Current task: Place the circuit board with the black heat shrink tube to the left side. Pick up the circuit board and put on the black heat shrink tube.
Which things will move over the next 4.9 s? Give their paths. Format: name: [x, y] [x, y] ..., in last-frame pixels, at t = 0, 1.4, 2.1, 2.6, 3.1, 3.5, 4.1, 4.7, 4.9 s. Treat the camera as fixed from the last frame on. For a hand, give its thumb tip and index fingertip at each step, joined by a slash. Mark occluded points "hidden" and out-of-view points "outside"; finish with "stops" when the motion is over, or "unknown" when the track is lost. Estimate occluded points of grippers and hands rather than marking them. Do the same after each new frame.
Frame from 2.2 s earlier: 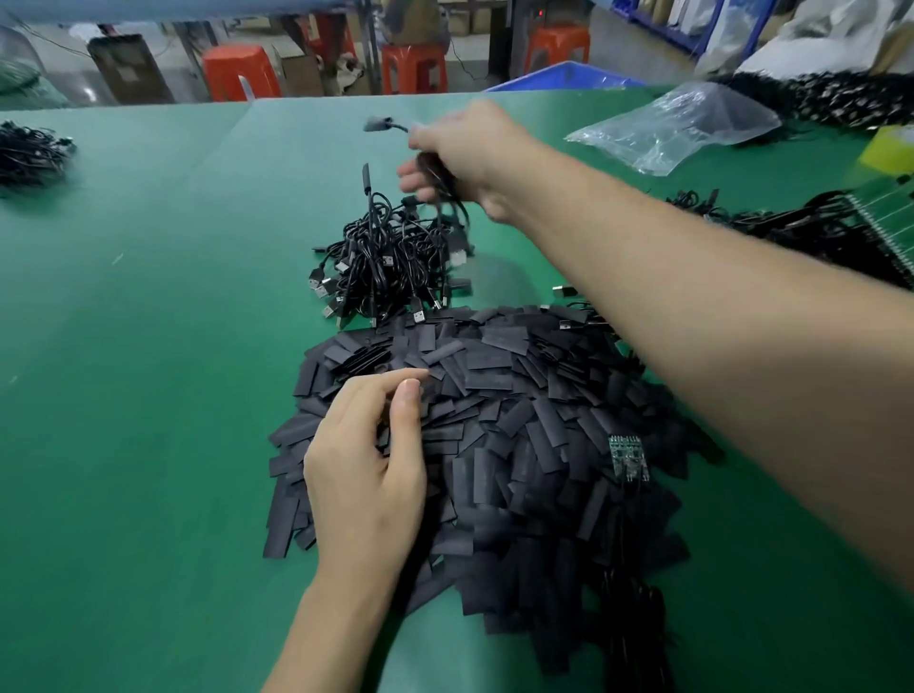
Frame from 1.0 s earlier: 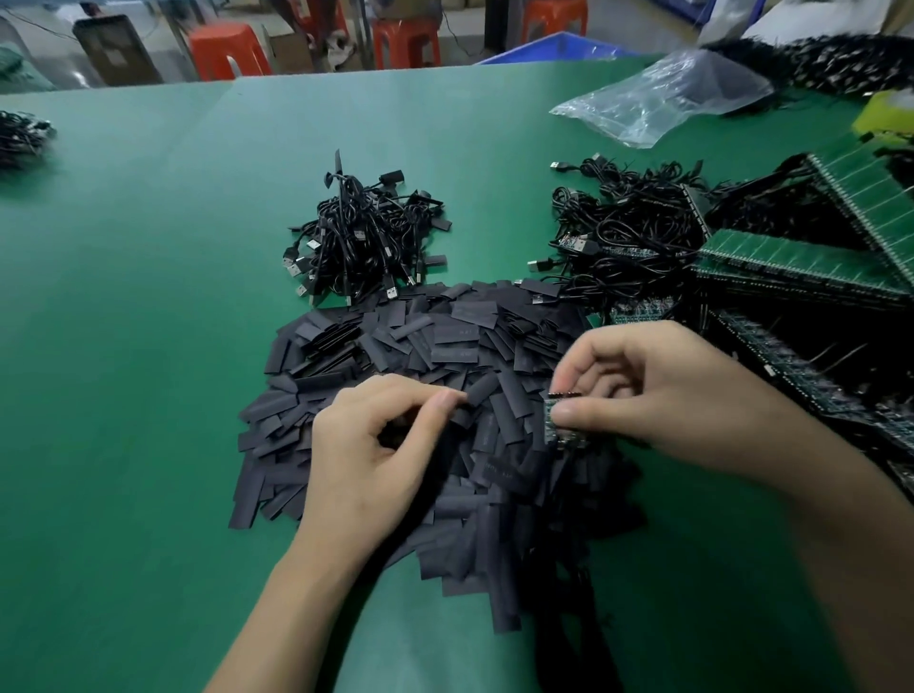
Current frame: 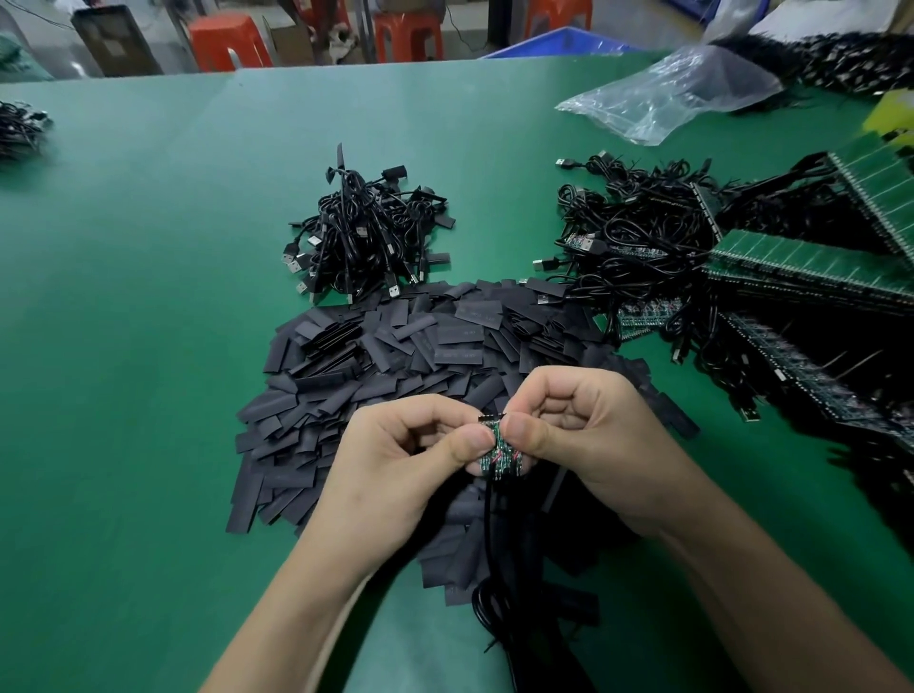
small circuit board with USB cable: [490, 446] [481, 422] [508, 388] [516, 397] [498, 392] [491, 407] [488, 413] [489, 420] [492, 427]
black heat shrink tube: hidden hidden hidden [473, 413] [443, 394] [451, 404] [452, 410] [448, 409] [453, 423]
small circuit board with USB cable: [508, 450] [583, 404] hidden hidden hidden hidden hidden hidden hidden
left hand: [492, 436]/[499, 438] [473, 415]/[469, 418] [385, 395]/[384, 391] [458, 415]/[476, 402] [448, 403]/[447, 372] [455, 409]/[457, 384] [451, 406]/[468, 394] [458, 420]/[460, 376] [462, 434]/[466, 389]
right hand: [496, 428]/[503, 431] [461, 448]/[482, 468] [508, 382]/[500, 440] [487, 413]/[494, 439] [511, 387]/[485, 435] [503, 405]/[488, 455] [497, 409]/[489, 463] [495, 416]/[496, 472] [500, 426]/[503, 478]

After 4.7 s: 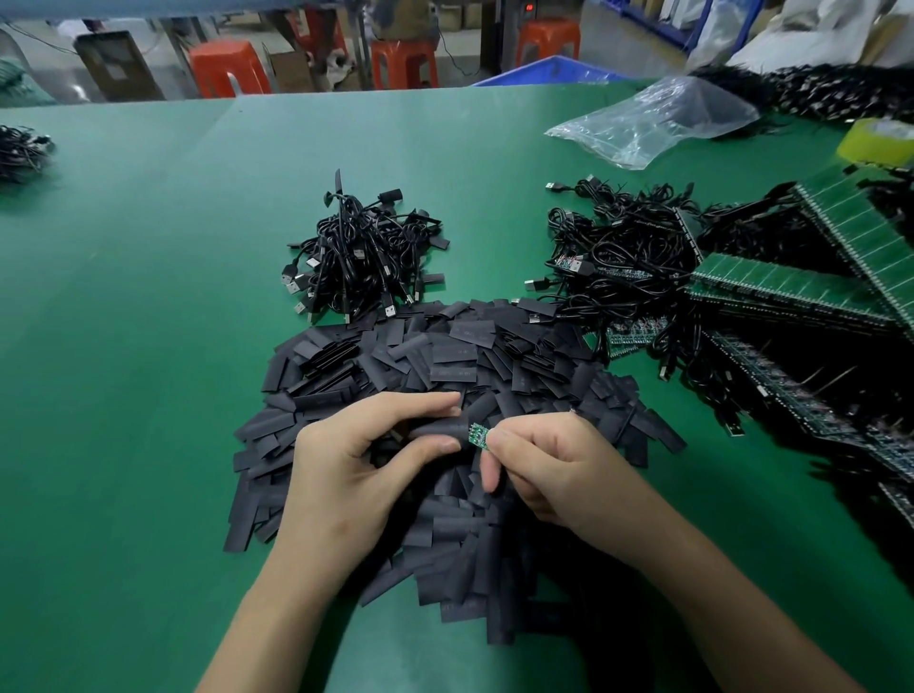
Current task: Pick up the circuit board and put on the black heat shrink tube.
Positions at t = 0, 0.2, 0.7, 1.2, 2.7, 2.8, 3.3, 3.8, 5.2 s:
small circuit board with USB cable: [481, 437] [484, 445] [484, 452] [488, 465] [490, 451] [490, 452] [487, 450] [489, 453] [475, 455]
black heat shrink tube: [441, 427] [446, 441] [447, 451] [449, 462] [453, 449] [452, 450] stops
left hand: [451, 438]/[452, 395] [455, 452]/[459, 408] [460, 461]/[464, 422] [463, 469]/[470, 431] [467, 459]/[462, 431] [468, 459]/[464, 431] [470, 457]/[465, 430] [470, 461]/[466, 433] [471, 462]/[473, 437]
right hand: [486, 434]/[488, 489] [492, 443]/[495, 495] [495, 456]/[505, 500] [494, 462]/[518, 510] [498, 452]/[512, 482] [499, 454]/[510, 484] [497, 446]/[518, 478] [496, 450]/[519, 481] [484, 450]/[504, 485]

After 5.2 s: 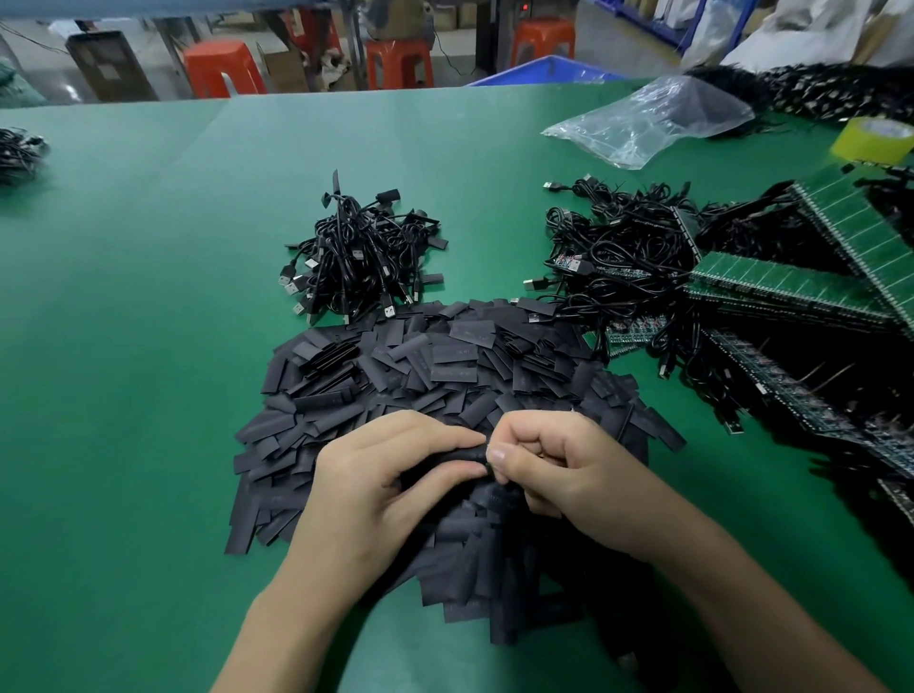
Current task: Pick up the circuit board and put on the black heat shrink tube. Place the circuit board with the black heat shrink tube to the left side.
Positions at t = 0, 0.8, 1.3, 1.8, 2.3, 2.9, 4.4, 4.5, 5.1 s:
small circuit board with USB cable: [477, 454] [474, 451] [467, 413] [469, 411] [469, 411] [435, 395] hidden hidden hidden
black heat shrink tube: [460, 454] [456, 448] [453, 404] [460, 401] [460, 401] [409, 373] hidden hidden hidden
small circuit board with USB cable: hidden hidden hidden hidden hidden hidden [586, 421] [597, 401] [542, 350]
left hand: [474, 462]/[475, 436] [475, 454]/[476, 425] [446, 417]/[427, 379] [469, 436]/[443, 368] [467, 432]/[446, 367] [419, 402]/[384, 353] [456, 425]/[458, 423] [461, 425]/[455, 404] [475, 420]/[462, 405]
right hand: [487, 449]/[507, 484] [488, 447]/[488, 477] [487, 428]/[469, 455] [489, 429]/[481, 459] [483, 430]/[474, 457] [482, 464]/[474, 479] [584, 433]/[608, 455] [591, 417]/[601, 433] [540, 365]/[549, 376]

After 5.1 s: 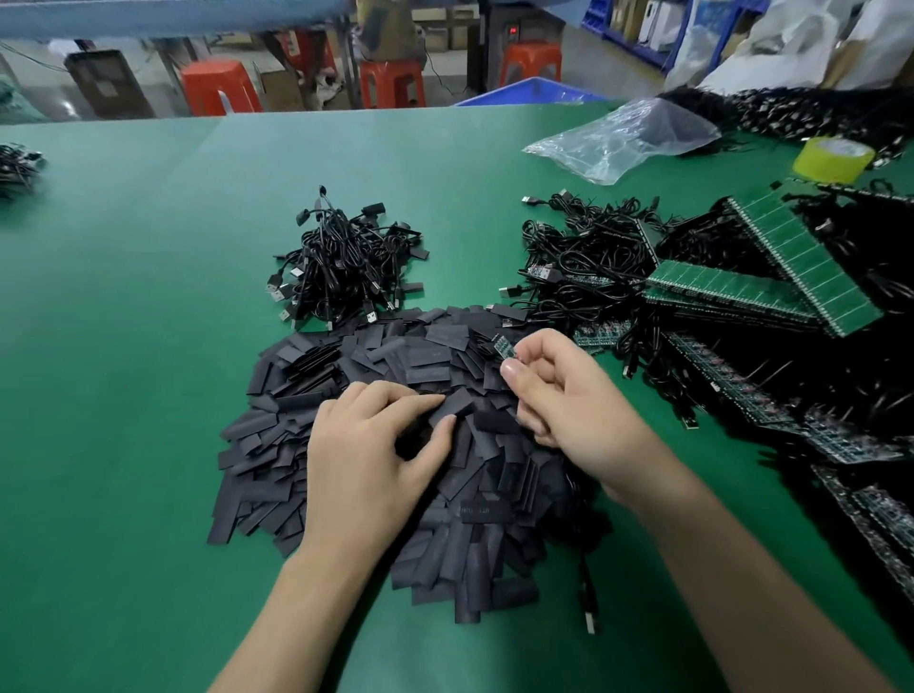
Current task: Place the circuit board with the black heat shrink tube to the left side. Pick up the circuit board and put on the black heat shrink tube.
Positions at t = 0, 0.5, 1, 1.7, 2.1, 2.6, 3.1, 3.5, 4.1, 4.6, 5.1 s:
small circuit board with USB cable: [504, 349] [504, 388] [473, 395] [475, 419] [477, 430] [476, 426] [471, 434] [468, 436] [464, 423] [464, 433] [448, 414]
black heat shrink tube: [450, 407] [454, 415] [436, 405] [434, 420] [437, 434] [442, 434] [446, 438] [446, 439] [435, 429] [435, 436] [433, 410]
left hand: [445, 415]/[433, 402] [443, 428]/[452, 396] [430, 417]/[428, 390] [438, 427]/[435, 404] [448, 445]/[445, 420] [447, 443]/[446, 417] [449, 445]/[448, 420] [459, 449]/[455, 423] [445, 440]/[444, 416] [452, 445]/[451, 422] [442, 426]/[418, 382]
right hand: [503, 363]/[511, 373] [474, 406]/[477, 425] [487, 394]/[482, 435] [473, 423]/[495, 457] [471, 436]/[499, 465] [471, 436]/[483, 463] [476, 433]/[478, 464] [479, 434]/[475, 463] [478, 431]/[480, 453] [475, 436]/[479, 458] [474, 428]/[462, 447]

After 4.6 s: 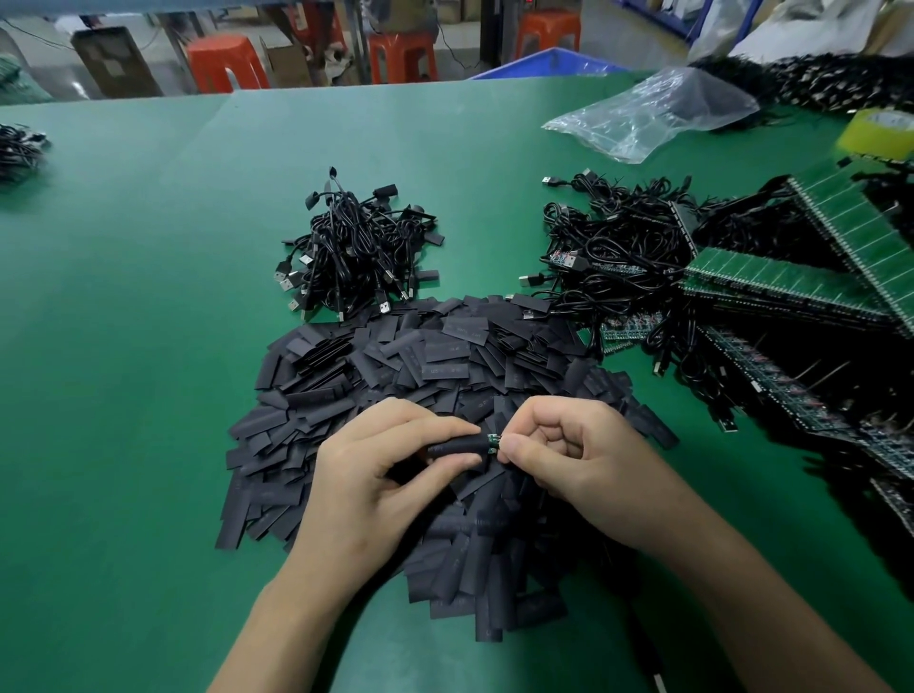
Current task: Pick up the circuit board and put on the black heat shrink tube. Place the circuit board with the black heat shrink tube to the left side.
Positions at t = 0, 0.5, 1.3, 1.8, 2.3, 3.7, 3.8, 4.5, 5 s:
small circuit board with USB cable: [491, 444] [473, 424] [472, 422] [468, 400] [406, 193] [312, 189] stops
black heat shrink tube: [458, 446] [456, 419] [461, 411] [451, 386] [370, 140] [287, 192] stops
green circuit board panel with cables: [858, 239] [858, 239] [858, 239] [858, 239] [858, 239] outside outside [888, 246] hidden
left hand: [475, 452]/[473, 427] [464, 433]/[438, 384] [479, 441]/[447, 381] [459, 421]/[422, 358] [427, 406]/[422, 363] [885, 242]/[861, 300] [884, 245]/[868, 299] [747, 234]/[732, 259] [609, 321]/[555, 357]
right hand: [500, 443]/[503, 466] [499, 435]/[485, 455] [492, 433]/[490, 464] [500, 434]/[477, 440] [388, 166]/[382, 177] unknown

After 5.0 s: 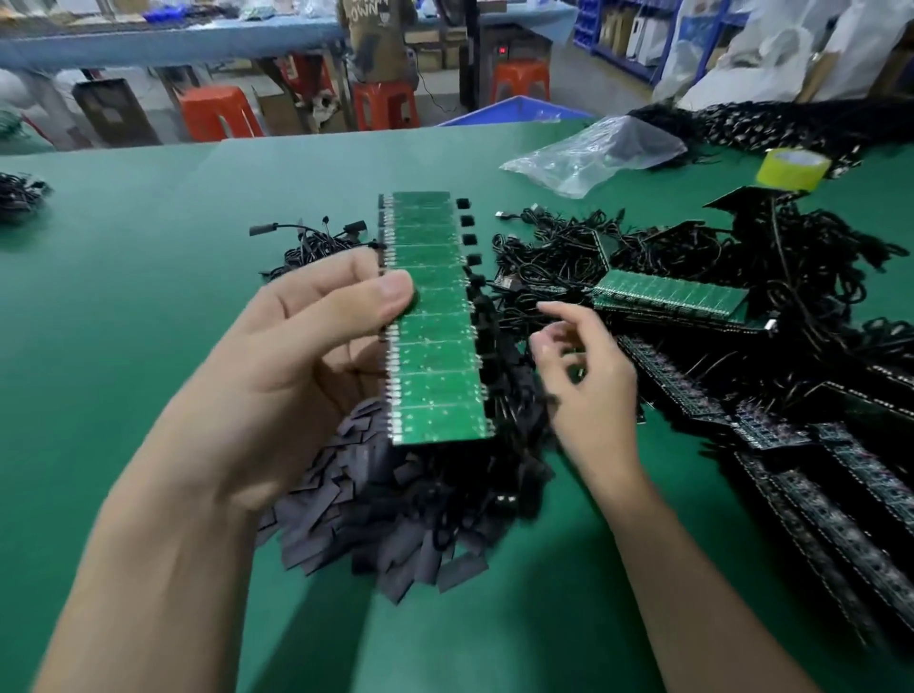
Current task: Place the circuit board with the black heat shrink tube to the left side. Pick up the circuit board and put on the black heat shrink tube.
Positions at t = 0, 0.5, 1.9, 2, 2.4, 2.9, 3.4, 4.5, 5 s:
green circuit board panel with cables: [433, 317] [433, 352] [466, 426] [464, 425] [489, 431] hidden hidden [531, 445] [531, 445]
small circuit board with USB cable: hidden hidden [435, 435] [432, 434] [414, 428] [408, 386] [414, 348] [416, 388] [415, 410]
left hand: [420, 310]/[387, 333] [452, 312]/[427, 380] [437, 440]/[440, 438] [432, 440]/[435, 439] [421, 418]/[428, 417] [401, 373]/[408, 377] [405, 378]/[403, 366] [384, 403]/[386, 379] [392, 421]/[394, 396]
right hand: [539, 343]/[540, 309] [429, 394]/[450, 306] [442, 438]/[452, 437] [441, 437]/[451, 438] [468, 444]/[471, 446] [400, 418]/[404, 439] [423, 345]/[428, 390] [429, 383]/[440, 424] [424, 404]/[446, 444]

